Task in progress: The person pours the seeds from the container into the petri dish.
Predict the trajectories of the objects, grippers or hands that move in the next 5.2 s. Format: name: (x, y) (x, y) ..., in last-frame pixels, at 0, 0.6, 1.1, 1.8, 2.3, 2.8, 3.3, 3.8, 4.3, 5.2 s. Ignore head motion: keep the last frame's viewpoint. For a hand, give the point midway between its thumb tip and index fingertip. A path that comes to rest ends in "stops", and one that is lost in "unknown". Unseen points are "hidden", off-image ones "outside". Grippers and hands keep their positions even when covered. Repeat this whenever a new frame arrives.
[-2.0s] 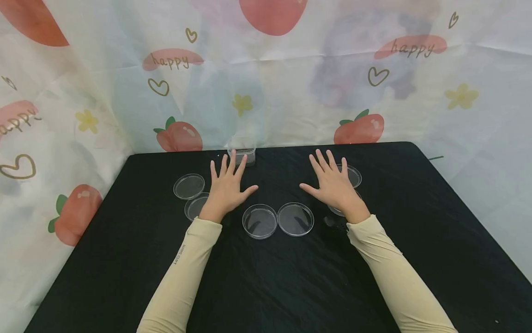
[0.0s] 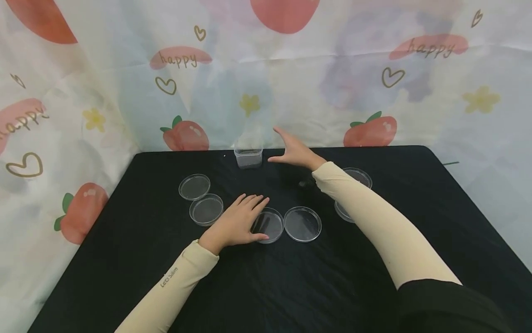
clear plastic seed container: (249, 154) (249, 154) (248, 154) (249, 153) (254, 155) (267, 157) (279, 161) (285, 172) (283, 182) (276, 190)
left hand: (278, 217) (270, 223) stops
right hand: (280, 144) (270, 144) (266, 148) (263, 151) (269, 152) (282, 155) (295, 161) (301, 172) (298, 181) (292, 189)

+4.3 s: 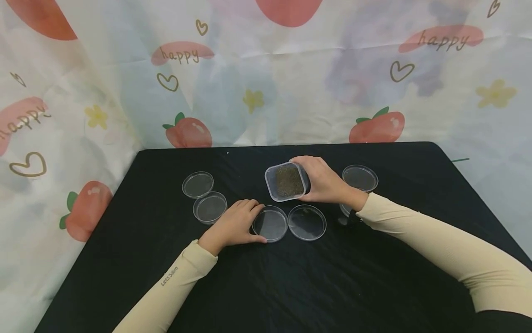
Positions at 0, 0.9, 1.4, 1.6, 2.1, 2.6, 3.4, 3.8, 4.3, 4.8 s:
clear plastic seed container: (287, 181) (281, 190) (279, 192) stops
right hand: (303, 179) (296, 188) stops

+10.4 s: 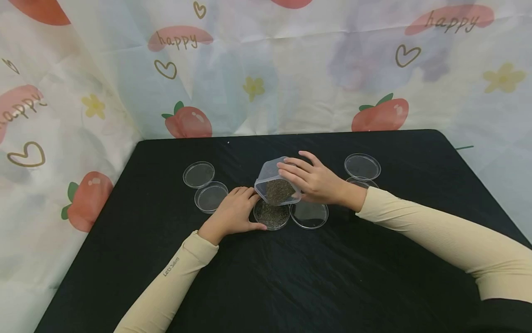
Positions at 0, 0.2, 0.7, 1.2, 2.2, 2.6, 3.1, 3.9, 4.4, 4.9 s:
clear plastic seed container: (278, 182) (277, 183) (282, 180) (277, 175) (275, 171) (271, 157) (266, 147) (273, 145) stops
right hand: (295, 184) (295, 185) (299, 183) (295, 178) (291, 169) (287, 156) (282, 144) (289, 141) (295, 142) (302, 154)

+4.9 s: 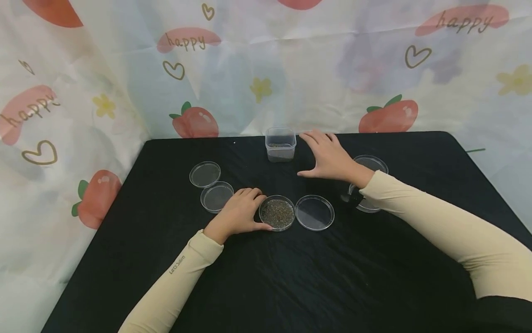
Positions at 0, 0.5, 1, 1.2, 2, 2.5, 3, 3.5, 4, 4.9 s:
clear round petri dish lid: (315, 212) (315, 212) (316, 212) (317, 210) (307, 200) (284, 206) stops
left hand: (279, 213) (278, 213) (279, 212) (278, 212) (277, 211) (278, 210) (276, 210) (279, 209) (278, 210) (244, 189)
right hand: (308, 156) (325, 202) (328, 212) (329, 209) (314, 200) (288, 205) (282, 209) (282, 209) (284, 215) (296, 148)

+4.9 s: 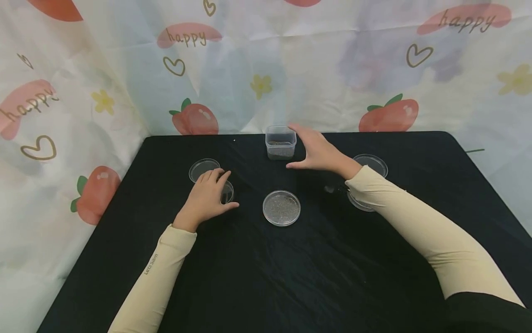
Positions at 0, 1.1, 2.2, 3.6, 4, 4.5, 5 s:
clear plastic seed container: (281, 142) (281, 142) (274, 143) (239, 153) (231, 158) (227, 160) (224, 161)
left hand: (244, 187) (220, 195) stops
right hand: (297, 146) (298, 140) (289, 143) (258, 150) (250, 154) (245, 156) (242, 157)

